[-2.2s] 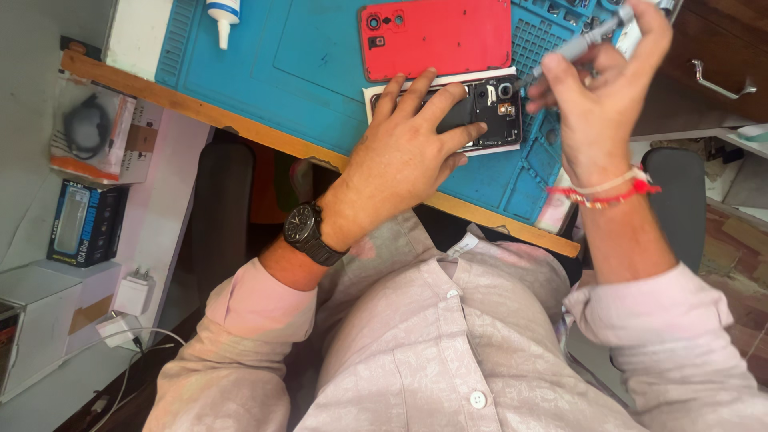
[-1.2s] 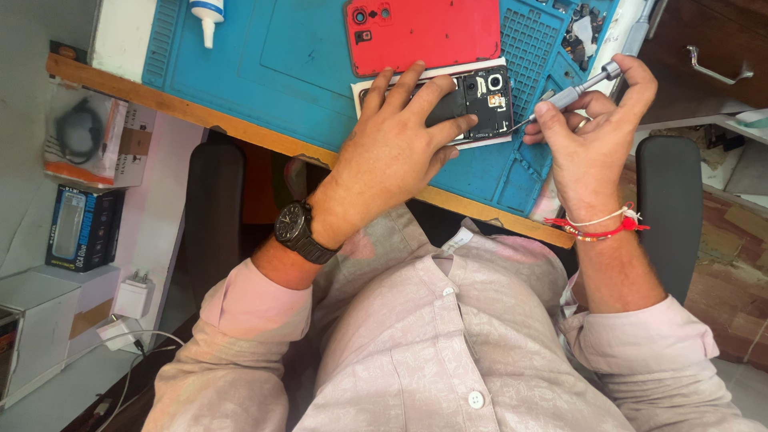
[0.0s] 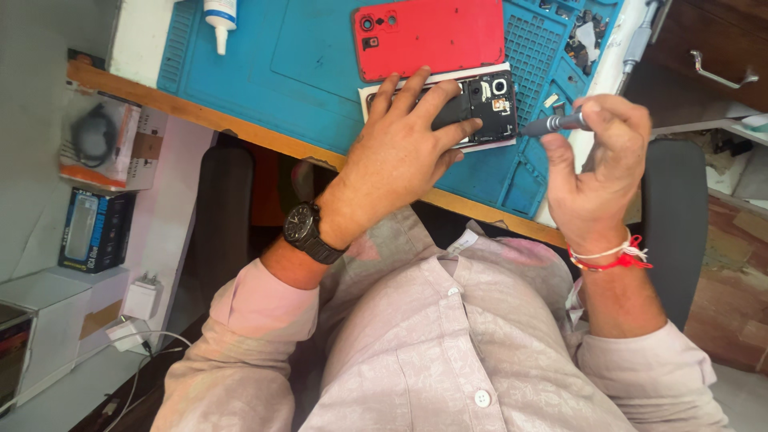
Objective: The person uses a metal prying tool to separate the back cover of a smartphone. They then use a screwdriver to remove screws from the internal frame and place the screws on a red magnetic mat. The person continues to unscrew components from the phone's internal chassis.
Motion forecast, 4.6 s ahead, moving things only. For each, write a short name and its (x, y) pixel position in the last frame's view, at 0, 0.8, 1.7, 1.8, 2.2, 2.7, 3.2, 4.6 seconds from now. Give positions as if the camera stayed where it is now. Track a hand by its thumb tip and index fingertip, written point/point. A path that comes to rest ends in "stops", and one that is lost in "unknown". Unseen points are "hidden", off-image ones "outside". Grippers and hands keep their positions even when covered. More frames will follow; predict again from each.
silver precision screwdriver: (554, 124) (551, 124) (549, 25) (563, 47) (569, 71) (569, 73) (536, 103) (519, 1)
right hand: (543, 133)/(590, 109) (535, 140)/(591, 103) (521, 47)/outside (533, 59)/(610, 5) (546, 80)/(617, 39) (543, 83)/(618, 39) (535, 115)/(570, 84) (499, 34)/outside

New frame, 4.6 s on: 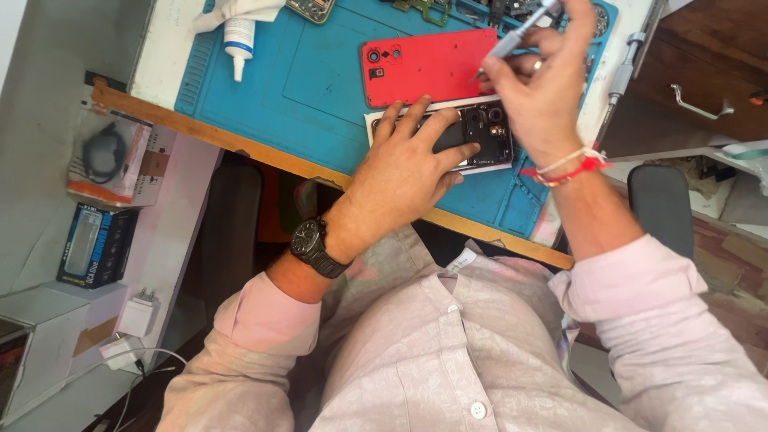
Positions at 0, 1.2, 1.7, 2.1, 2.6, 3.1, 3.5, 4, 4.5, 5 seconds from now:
silver precision screwdriver: (514, 38) (522, 69) (518, 72) (522, 74) (478, 107) (491, 90) (494, 84) (496, 84) (498, 85) (506, 21)
right hand: (495, 67)/(563, 5) (502, 86)/(560, 42) (500, 87)/(557, 43) (502, 89)/(563, 44) (484, 114)/(498, 89) (492, 95)/(518, 61) (497, 92)/(523, 59) (492, 97)/(525, 57) (494, 98)/(529, 55) (497, 40)/outside

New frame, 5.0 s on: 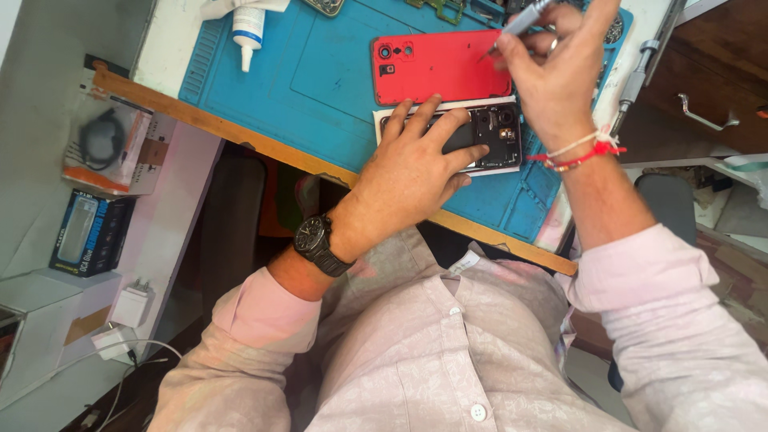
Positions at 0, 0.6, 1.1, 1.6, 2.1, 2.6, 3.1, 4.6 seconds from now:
silver precision screwdriver: (520, 24) (562, 57) (556, 74) (555, 76) (556, 75) (556, 75) (554, 75) (526, 88)
right hand: (509, 42)/outside (541, 64)/(614, 14) (535, 88)/(612, 44) (536, 86)/(609, 42) (536, 89)/(608, 47) (536, 88)/(609, 44) (535, 88)/(607, 45) (527, 95)/(563, 64)

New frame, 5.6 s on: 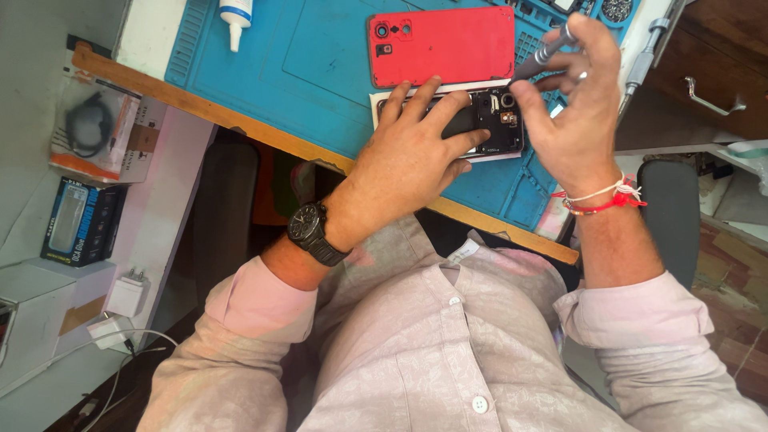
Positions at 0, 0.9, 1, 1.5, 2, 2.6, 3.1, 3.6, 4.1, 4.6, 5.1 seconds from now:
silver precision screwdriver: (538, 59) (474, 13) (465, 17) (585, 45) (583, 80) (580, 81) (576, 84) (527, 146) (556, 132) (582, 110) (603, 68)
right hand: (523, 82)/(581, 25) (467, 30)/(485, 9) (462, 35)/(491, 6) (558, 54)/(642, 7) (559, 87)/(641, 49) (557, 94)/(643, 54) (550, 99)/(640, 66) (505, 135)/(519, 119) (523, 125)/(545, 114) (551, 104)/(577, 92) (580, 84)/(682, 50)

